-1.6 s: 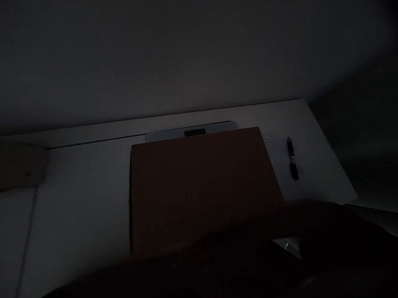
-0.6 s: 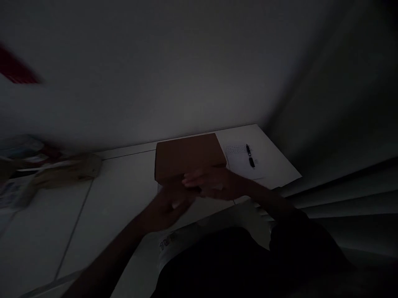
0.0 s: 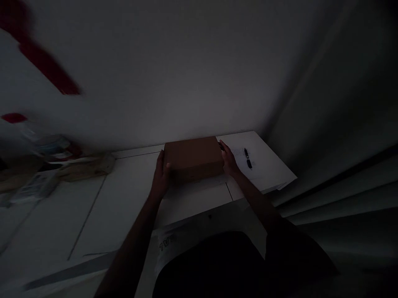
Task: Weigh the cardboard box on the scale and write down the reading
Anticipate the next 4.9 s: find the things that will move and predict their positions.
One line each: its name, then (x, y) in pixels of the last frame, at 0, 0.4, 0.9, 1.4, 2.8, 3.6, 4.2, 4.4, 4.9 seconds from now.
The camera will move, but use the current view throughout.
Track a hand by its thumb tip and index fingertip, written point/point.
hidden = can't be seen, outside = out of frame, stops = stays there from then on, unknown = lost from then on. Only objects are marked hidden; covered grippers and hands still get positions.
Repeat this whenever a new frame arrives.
brown cardboard box: (193, 159) (193, 160) (193, 160) (193, 160) (103, 192) (106, 192) (155, 181) stops
left hand: (169, 163)/(162, 150) (170, 162)/(163, 151) (169, 163)/(165, 151) (169, 165)/(163, 152) (54, 221)/(34, 210) (66, 218)/(25, 214) (167, 189)/(177, 178) (204, 187)/(215, 181) (243, 190)/(249, 186)
right hand: (221, 152)/(219, 141) (218, 155)/(215, 144) (219, 155)/(215, 144) (219, 154)/(214, 143) (130, 175)/(130, 161) (132, 175)/(139, 160) (172, 169)/(174, 175) (193, 176)/(193, 179) (235, 155)/(238, 159)

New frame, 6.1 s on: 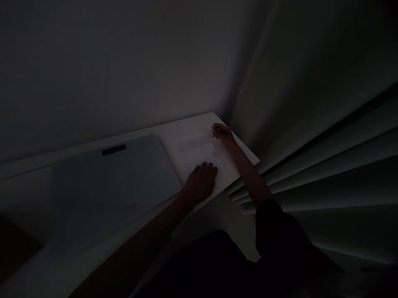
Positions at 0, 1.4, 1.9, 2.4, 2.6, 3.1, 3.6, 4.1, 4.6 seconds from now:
black marker pen: (223, 132) (221, 134) (221, 134) (220, 134) (225, 135) (210, 147) (209, 151) stops
left hand: (211, 178)/(215, 170) (213, 178)/(214, 172) (213, 179)/(215, 171) (211, 180)/(215, 170) (210, 180)/(215, 170) (210, 180)/(214, 172) (212, 180)/(215, 172) (214, 181)/(215, 174) (160, 221)/(163, 202)
right hand: (212, 130)/(213, 129) (205, 138)/(210, 143) (206, 138)/(210, 142) (207, 139)/(210, 142) (208, 134)/(212, 140) (209, 140)/(203, 137) (208, 142)/(201, 141) (211, 138)/(207, 137) (215, 136)/(211, 134)

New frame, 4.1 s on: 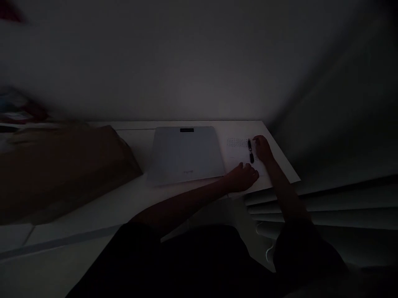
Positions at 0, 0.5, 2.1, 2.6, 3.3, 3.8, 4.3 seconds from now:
brown cardboard box: (65, 172) (65, 172) (90, 171) (82, 171) (133, 137) (177, 139) (182, 144)
left hand: (253, 179)/(253, 174) (211, 188)/(215, 175) outside outside (66, 158)/(62, 138) (138, 147)/(139, 132) (148, 149)/(149, 136)
right hand: (257, 142)/(253, 141) (260, 141)/(256, 139) (107, 161)/(116, 147) (103, 159)/(107, 145) (173, 138)/(171, 122) (216, 143)/(211, 134) (219, 146)/(215, 137)

